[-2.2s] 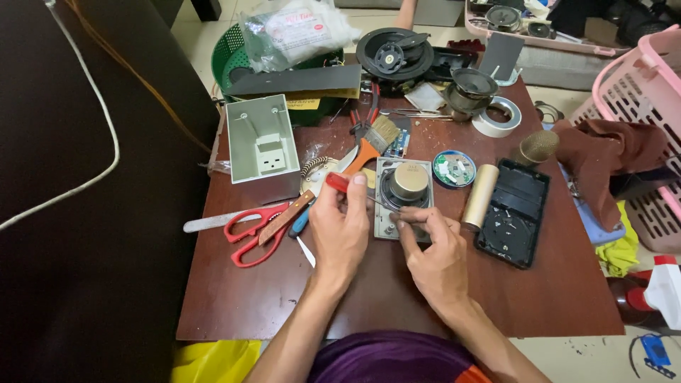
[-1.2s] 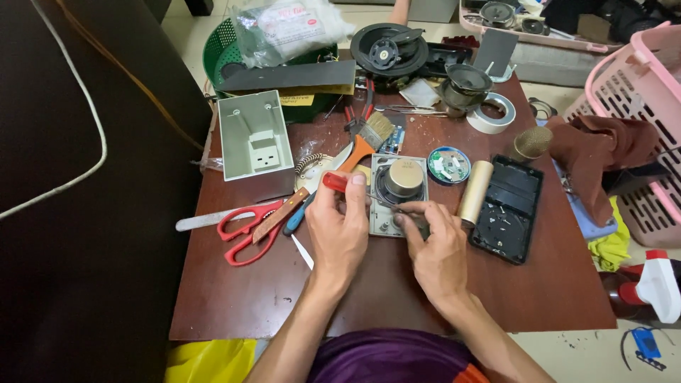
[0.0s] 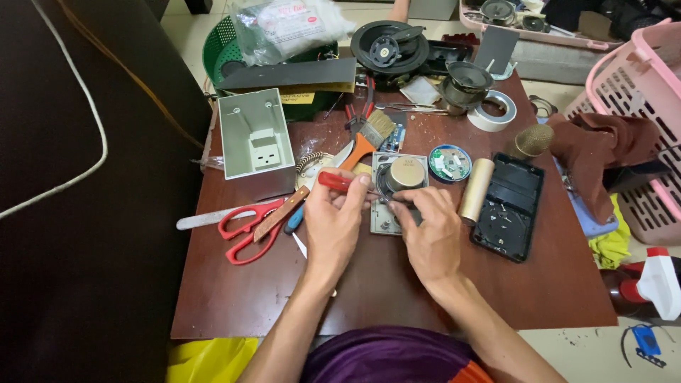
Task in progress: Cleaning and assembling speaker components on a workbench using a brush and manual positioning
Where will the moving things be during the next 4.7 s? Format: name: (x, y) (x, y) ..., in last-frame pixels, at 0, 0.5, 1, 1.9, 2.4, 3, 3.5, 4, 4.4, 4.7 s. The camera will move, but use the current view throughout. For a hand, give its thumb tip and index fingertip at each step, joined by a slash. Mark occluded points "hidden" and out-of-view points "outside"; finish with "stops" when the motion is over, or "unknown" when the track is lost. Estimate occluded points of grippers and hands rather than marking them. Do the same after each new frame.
red-handled screwdriver: (343, 184) (362, 208) (361, 178) (380, 167) (379, 149) (378, 151) (382, 153) (395, 158) stops
left hand: (366, 178)/(361, 176) (387, 206)/(378, 201) (388, 178)/(374, 183) (395, 170)/(377, 175) (387, 168)/(377, 145) (383, 170)/(382, 146) (386, 174)/(389, 154) (396, 175)/(405, 156) (400, 166)/(393, 154) (405, 167)/(397, 150)
right hand: (393, 204)/(395, 200) (382, 209)/(384, 206) (384, 208)/(382, 205) (389, 202)/(387, 197) (420, 186)/(416, 180) (409, 192)/(404, 187) (408, 183)/(401, 172) (385, 184)/(380, 200) (387, 179)/(384, 185) (395, 179)/(392, 186)

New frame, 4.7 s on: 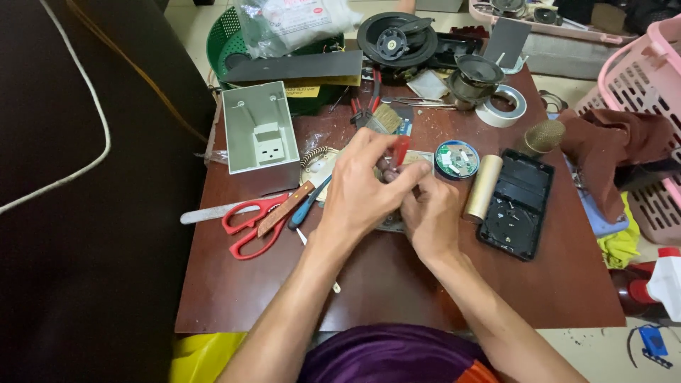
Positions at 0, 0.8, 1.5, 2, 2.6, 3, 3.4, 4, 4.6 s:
red-handled screwdriver: (399, 153) (393, 148) (393, 158) (392, 156) (401, 153) (384, 143) (375, 159) (365, 159) (340, 167)
left hand: (411, 164)/(403, 146) (409, 157)/(397, 140) (397, 172)/(401, 134) (403, 163)/(403, 135) (409, 163)/(401, 147) (403, 145)/(389, 136) (388, 158)/(377, 156) (378, 159)/(371, 166) (346, 154)/(348, 163)
right hand: (401, 176)/(398, 183) (389, 175)/(395, 189) (391, 183)/(399, 185) (391, 180)/(396, 180) (396, 180)/(401, 177) (438, 189)/(438, 178) (469, 202)/(469, 196) (503, 220)/(503, 224) (414, 198)/(411, 191)

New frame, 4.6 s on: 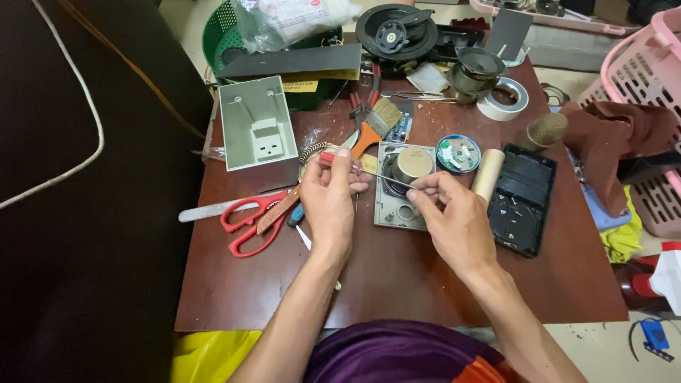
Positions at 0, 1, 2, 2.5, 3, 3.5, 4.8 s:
red-handled screwdriver: (338, 163) (345, 153) (309, 151) (331, 138) (336, 128) (334, 130) (336, 134)
left hand: (345, 150)/(347, 158) (357, 146)/(355, 145) (319, 144)/(316, 142) (338, 132)/(336, 131) (345, 126)/(344, 125) (343, 129)/(342, 129) (347, 130)/(347, 130)
right hand: (415, 194)/(412, 186) (411, 192)/(407, 188) (376, 199)/(376, 189) (396, 180)/(428, 149) (400, 178)/(428, 148) (398, 178)/(422, 145) (385, 191)/(426, 145)

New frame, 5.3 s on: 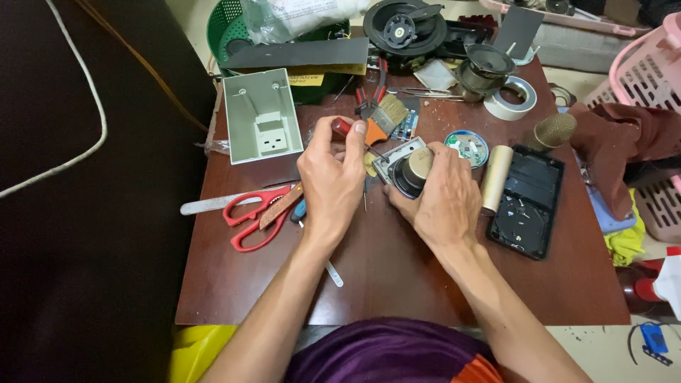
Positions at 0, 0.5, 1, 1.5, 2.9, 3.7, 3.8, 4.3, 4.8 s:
red-handled screwdriver: (345, 129) (353, 130) (387, 120) (383, 122) (382, 130) (372, 136) (377, 144) (377, 150) (352, 152)
left hand: (357, 127)/(356, 128) (367, 130)/(363, 131) (401, 129)/(392, 119) (389, 140)/(402, 129) (393, 142)/(391, 122) (378, 148)/(382, 125) (375, 158)/(378, 145) (392, 157)/(382, 153) (369, 152)/(368, 156)

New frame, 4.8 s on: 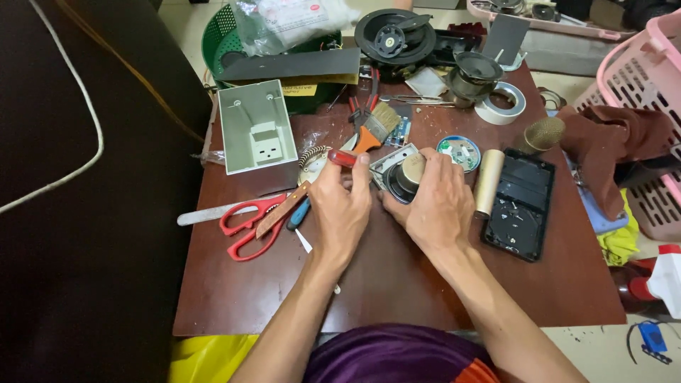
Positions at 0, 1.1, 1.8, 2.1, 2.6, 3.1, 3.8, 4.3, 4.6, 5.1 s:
red-handled screwdriver: (346, 160) (374, 143) (375, 144) (368, 138) (381, 142) (378, 142) (334, 151) (361, 175) (377, 170) (404, 163)
gray panel with speaker driver: (405, 179) (407, 179) (407, 179) (407, 178) (407, 178) (408, 178) (413, 189) (394, 198) (397, 190) (413, 181)
left hand: (363, 159)/(362, 163) (390, 146)/(378, 130) (397, 139)/(384, 127) (391, 143)/(387, 130) (398, 148)/(397, 145) (389, 150)/(394, 141) (353, 147)/(357, 168) (376, 175)/(363, 184) (418, 194)/(373, 176) (410, 197)/(397, 162)
right hand: (387, 196)/(423, 155) (390, 194)/(422, 154) (390, 196)/(422, 155) (388, 197)/(422, 155) (389, 195)/(421, 155) (390, 197)/(422, 155) (405, 196)/(434, 164) (426, 208)/(425, 193) (422, 204)/(423, 195) (419, 220)/(418, 213)

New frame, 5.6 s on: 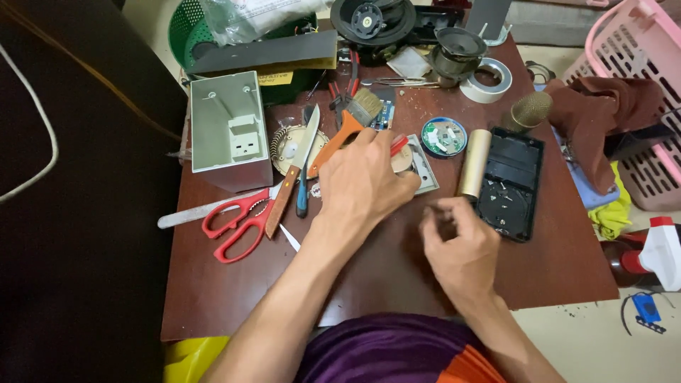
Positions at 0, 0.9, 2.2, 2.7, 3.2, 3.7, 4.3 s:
red-handled screwdriver: (398, 146) (328, 169) (385, 161) (329, 141) (339, 198) (352, 233) (352, 232)
gray panel with speaker driver: (408, 167) (374, 166) (391, 158) stops
left hand: (397, 180)/(390, 145) (339, 179)/(320, 173) (403, 166)/(386, 147) (341, 140)/(344, 162) (332, 190)/(331, 201) (376, 224)/(367, 225) (375, 223)/(364, 225)
right hand: (432, 211)/(432, 208) (410, 198)/(413, 196) (497, 188)/(494, 190) (501, 212)/(500, 216) (420, 210)/(409, 199) (426, 202)/(419, 197) (423, 202)/(412, 200)

